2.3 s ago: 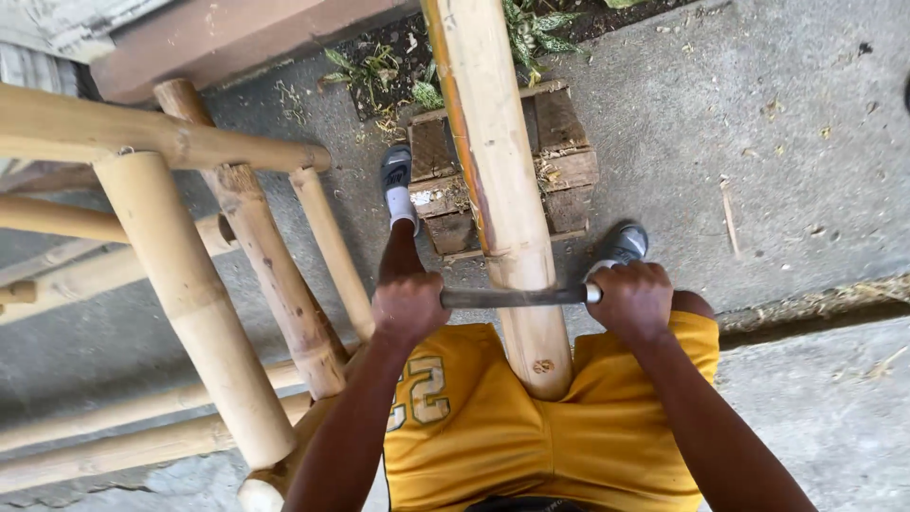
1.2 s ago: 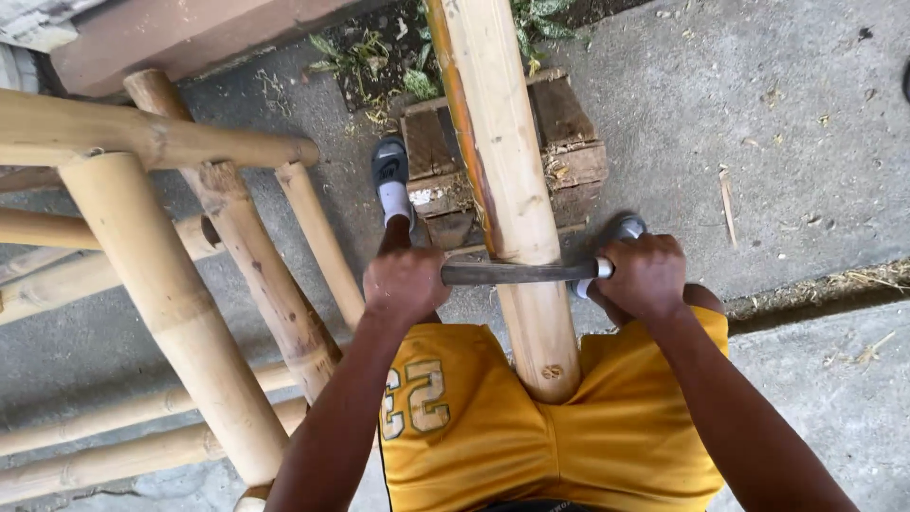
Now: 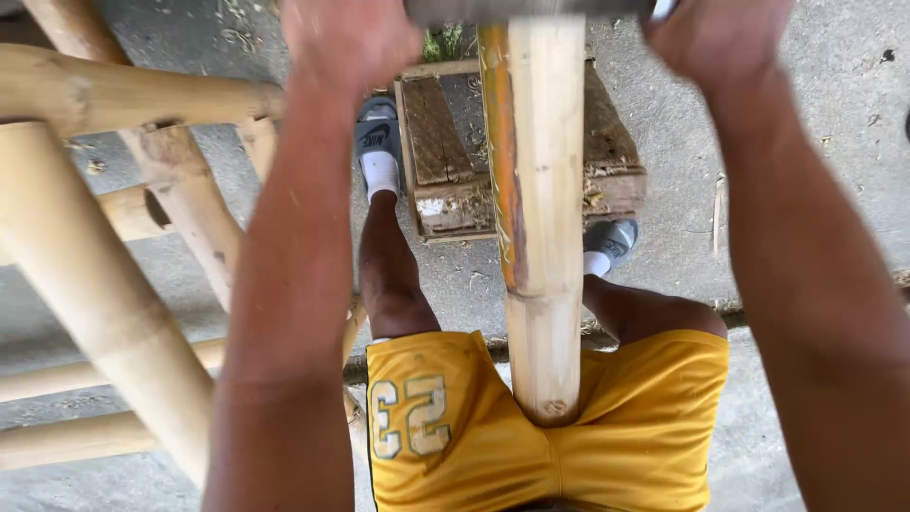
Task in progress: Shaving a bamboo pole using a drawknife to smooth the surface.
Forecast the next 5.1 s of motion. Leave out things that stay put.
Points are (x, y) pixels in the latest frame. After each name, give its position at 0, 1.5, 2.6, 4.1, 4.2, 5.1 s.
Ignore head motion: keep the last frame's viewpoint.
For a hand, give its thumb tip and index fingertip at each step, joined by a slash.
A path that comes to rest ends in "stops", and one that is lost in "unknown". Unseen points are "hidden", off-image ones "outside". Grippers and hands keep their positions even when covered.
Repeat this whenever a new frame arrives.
long metal blade (drawknife): (533, 6) (528, 85) hidden (556, 136) (561, 97) outside
right hand: (674, 40)/(698, 82) (644, 66)/(672, 79) outside (640, 137)/(656, 149) (651, 106)/(675, 123) unknown

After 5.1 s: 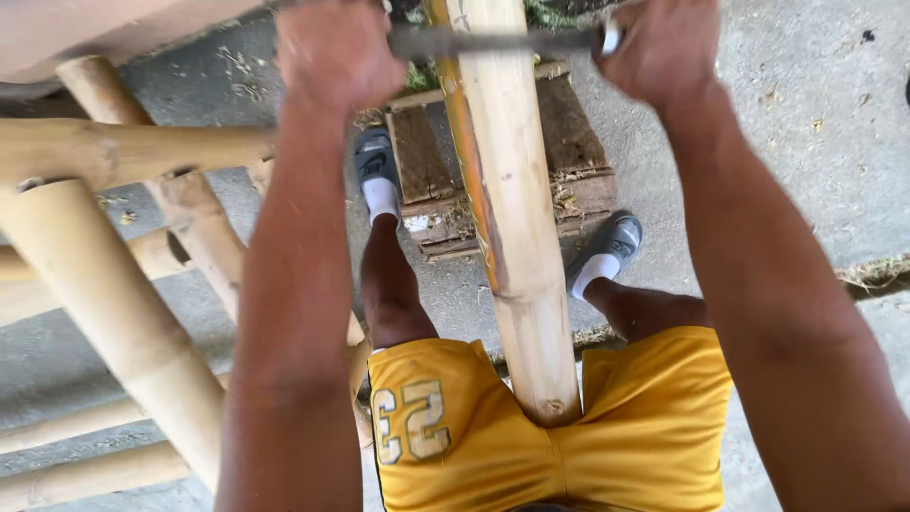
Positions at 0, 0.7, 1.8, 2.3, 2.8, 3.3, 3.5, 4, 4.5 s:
long metal blade (drawknife): (498, 43) (511, 231) (531, 339) (503, 183) (535, 317) (529, 309) (539, 339) (540, 367) (524, 330)
left hand: (389, 62)/(377, 63) (426, 251)/(407, 249) (454, 339)/(441, 334) (429, 218)/(402, 199) (445, 319)/(436, 315) (444, 304)/(443, 300) (450, 330)/(444, 331) (459, 355)/(451, 354) (447, 347)/(440, 338)

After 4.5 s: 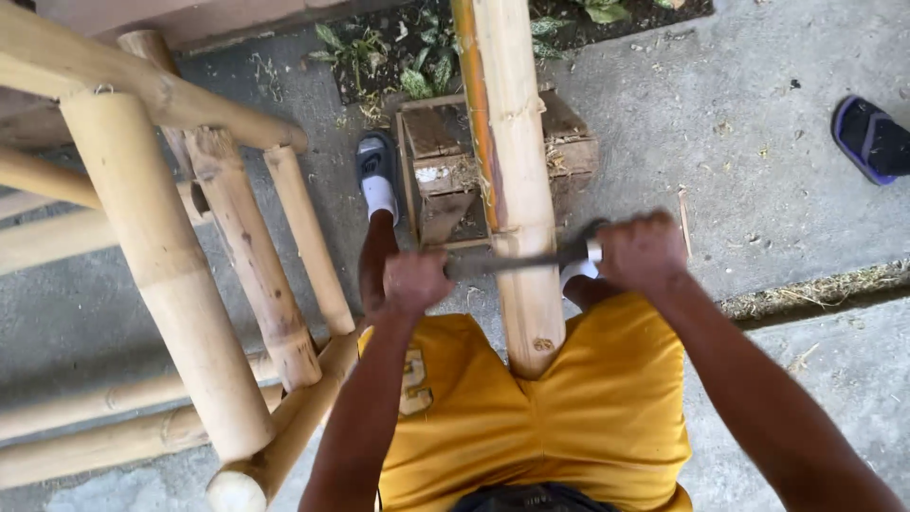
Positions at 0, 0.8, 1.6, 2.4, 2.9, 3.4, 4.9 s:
long metal blade (drawknife): (522, 262) (490, 47) (512, 160) (531, 283) (501, 73) (529, 269) (509, 32)
left hand: (449, 281)/(442, 273) (401, 67)/(392, 63) (428, 171)/(418, 164) (448, 288)/(443, 288) (413, 96)/(398, 89) (454, 275)/(443, 278) (413, 63)/(399, 45)

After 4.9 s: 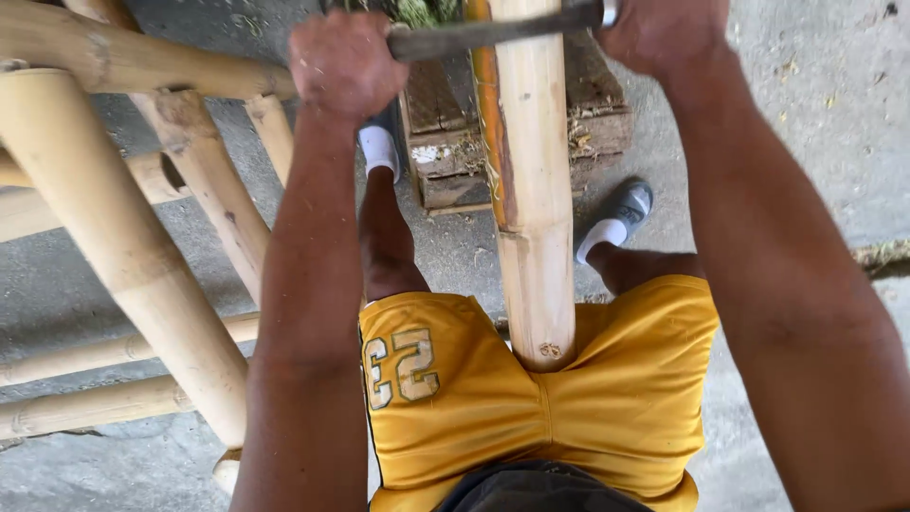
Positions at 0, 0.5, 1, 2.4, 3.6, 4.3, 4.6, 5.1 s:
long metal blade (drawknife): (500, 30) (551, 271) (638, 218) (538, 371) (526, 228) (524, 237) (551, 365) (508, 171)
partly shaved bamboo pole: (523, 114) (523, 114) (522, 100) (470, 162) stops
left hand: (396, 64)/(380, 43) (476, 290)/(463, 265) (547, 302)/(529, 275) (476, 383)/(462, 355) (463, 249)/(446, 227) (452, 265)/(444, 251) (487, 367)/(483, 365) (420, 195)/(417, 190)
right hand: (602, 16)/(616, 13) (627, 275)/(632, 254) (700, 288)/(718, 285) (607, 365)/(616, 356) (600, 216)/(614, 209) (607, 225)/(607, 213) (611, 345)/(622, 345) (605, 168)/(607, 158)

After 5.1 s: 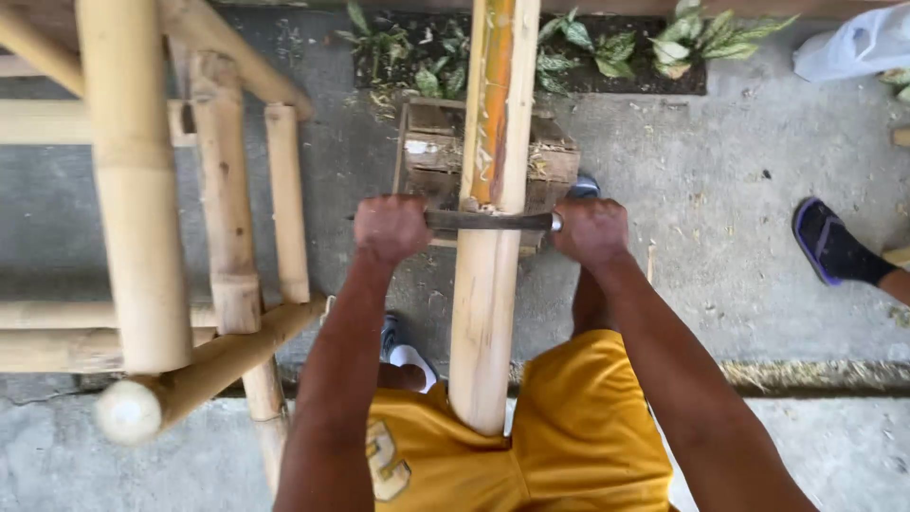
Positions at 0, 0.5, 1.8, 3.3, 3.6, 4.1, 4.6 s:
long metal blade (drawknife): (491, 220) (499, 392) (488, 197) (499, 309) (483, 251) (490, 413) (491, 383)
left hand: (421, 217)/(418, 217) (430, 392)/(427, 387) (424, 199)/(415, 192) (439, 308)/(424, 312) (425, 266)/(419, 260) (430, 408)/(420, 399) (433, 385)/(418, 377)
right hand: (561, 238)/(563, 232) (569, 367)/(565, 374) (549, 203)/(557, 194) (565, 289)/(580, 300) (550, 248)/(558, 244) (553, 412)/(555, 410) (549, 382)/(560, 387)

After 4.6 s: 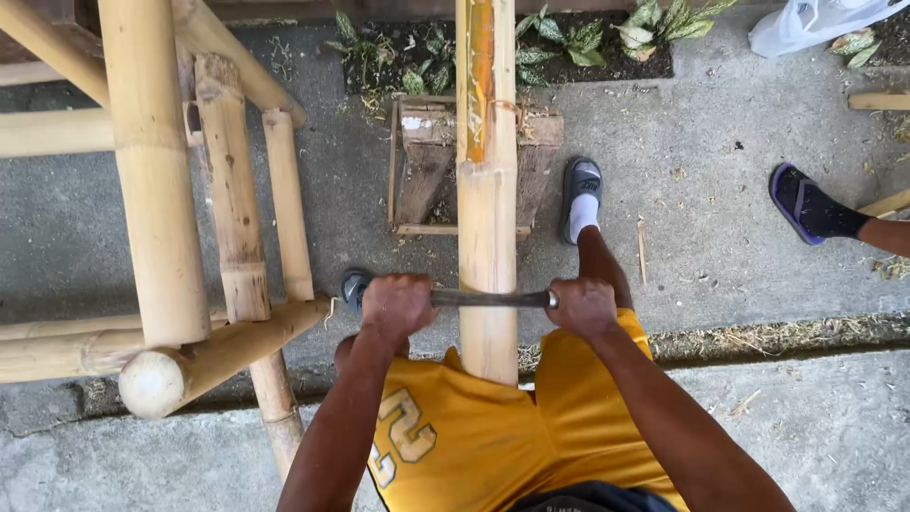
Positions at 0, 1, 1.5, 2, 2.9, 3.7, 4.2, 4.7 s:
long metal blade (drawknife): (491, 297) (492, 259) (480, 295) (473, 171) (472, 159) (472, 204) (472, 211) (474, 293)
left hand: (435, 301)/(419, 297) (427, 248)/(410, 255) (411, 291)/(404, 293) (429, 175)/(400, 172) (410, 165)/(400, 161) (403, 202)/(399, 196) (406, 210)/(403, 202) (412, 297)/(401, 299)
right hand: (547, 293)/(557, 297) (544, 264)/(557, 265) (539, 288)/(545, 289) (530, 164)/(538, 172) (533, 159)/(538, 156) (533, 218)/(542, 218) (528, 215)/(539, 218) (533, 288)/(540, 299)

